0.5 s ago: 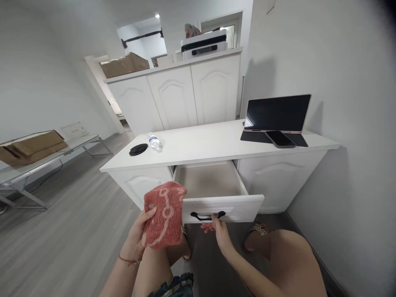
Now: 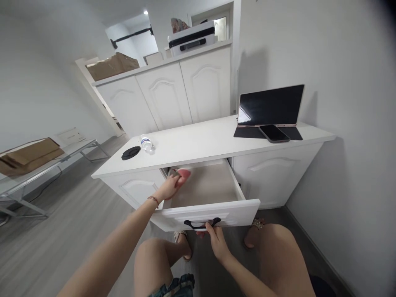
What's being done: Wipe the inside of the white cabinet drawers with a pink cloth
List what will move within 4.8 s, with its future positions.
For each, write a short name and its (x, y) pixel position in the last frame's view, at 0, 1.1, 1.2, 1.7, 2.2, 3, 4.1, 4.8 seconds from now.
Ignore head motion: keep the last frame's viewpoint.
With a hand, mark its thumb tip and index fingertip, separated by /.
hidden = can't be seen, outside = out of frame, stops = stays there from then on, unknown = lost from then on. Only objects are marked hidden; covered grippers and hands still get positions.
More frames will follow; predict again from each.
pink patterned cloth: (181, 176) (193, 180) (198, 177) (219, 178) (226, 197) (192, 197) (191, 177) (128, 239)
left hand: (180, 188)/(181, 182) (194, 190)/(197, 173) (199, 187)/(200, 171) (221, 190)/(220, 177) (216, 210)/(227, 203) (185, 210)/(193, 202) (186, 182)/(188, 179) (122, 233)/(125, 223)

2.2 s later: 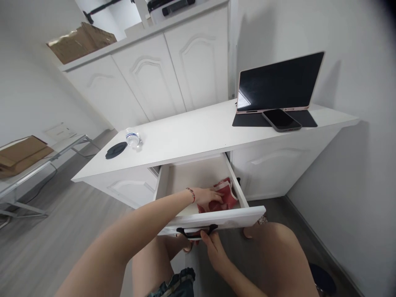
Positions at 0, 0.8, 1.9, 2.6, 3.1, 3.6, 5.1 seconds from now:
pink patterned cloth: (223, 196) (186, 198) (184, 175) (103, 266) (138, 230) (191, 218) (218, 236)
white drawer with black handle: (200, 212) (199, 213) (199, 211) (195, 216) (193, 214) stops
left hand: (212, 213)/(224, 203) (178, 214)/(187, 202) (178, 181)/(181, 178) (93, 260)/(100, 245) (154, 238)/(148, 222) (199, 237)/(195, 213) (214, 245)/(222, 231)
right hand: (202, 231)/(191, 241) (201, 232)/(192, 239) (202, 233)/(195, 243) (203, 234)/(195, 245) (238, 264)/(230, 255) (238, 264)/(233, 261) (249, 217)/(256, 203)

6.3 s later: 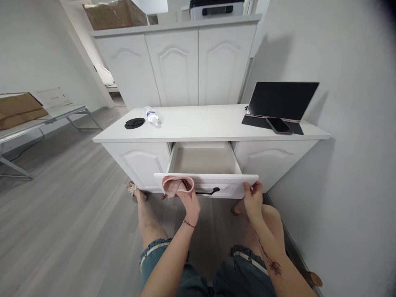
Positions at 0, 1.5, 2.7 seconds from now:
pink patterned cloth: (178, 185) (225, 183) (172, 200)
left hand: (190, 186)/(180, 177) (224, 195)/(224, 176) (185, 196)/(179, 192)

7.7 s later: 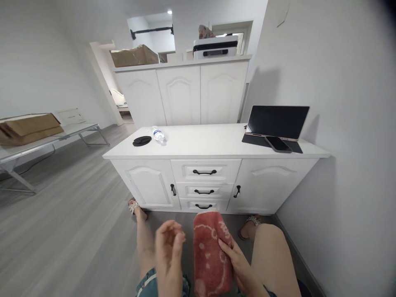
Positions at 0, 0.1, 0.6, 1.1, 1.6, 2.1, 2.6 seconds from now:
pink patterned cloth: (211, 252) (208, 249) (204, 254) (197, 242) (191, 235) (194, 238) (197, 244)
right hand: (219, 239)/(215, 228) (217, 238)/(216, 222) (213, 233)/(214, 220) (219, 199)/(222, 195) (208, 176)/(206, 171) (205, 174)/(204, 176) (205, 179)/(205, 180)

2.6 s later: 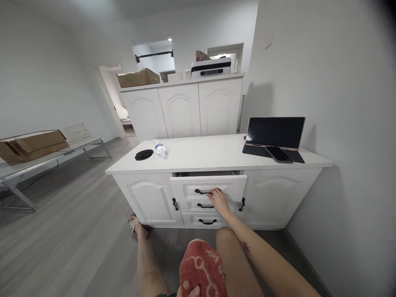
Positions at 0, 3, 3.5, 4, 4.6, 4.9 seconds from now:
pink patterned cloth: (202, 269) hidden hidden (182, 219) (202, 198) (202, 199)
white drawer with black handle: (208, 186) (208, 210) (213, 212) stops
right hand: (208, 193)/(208, 194) (212, 231)/(211, 232) (213, 234)/(211, 235) stops

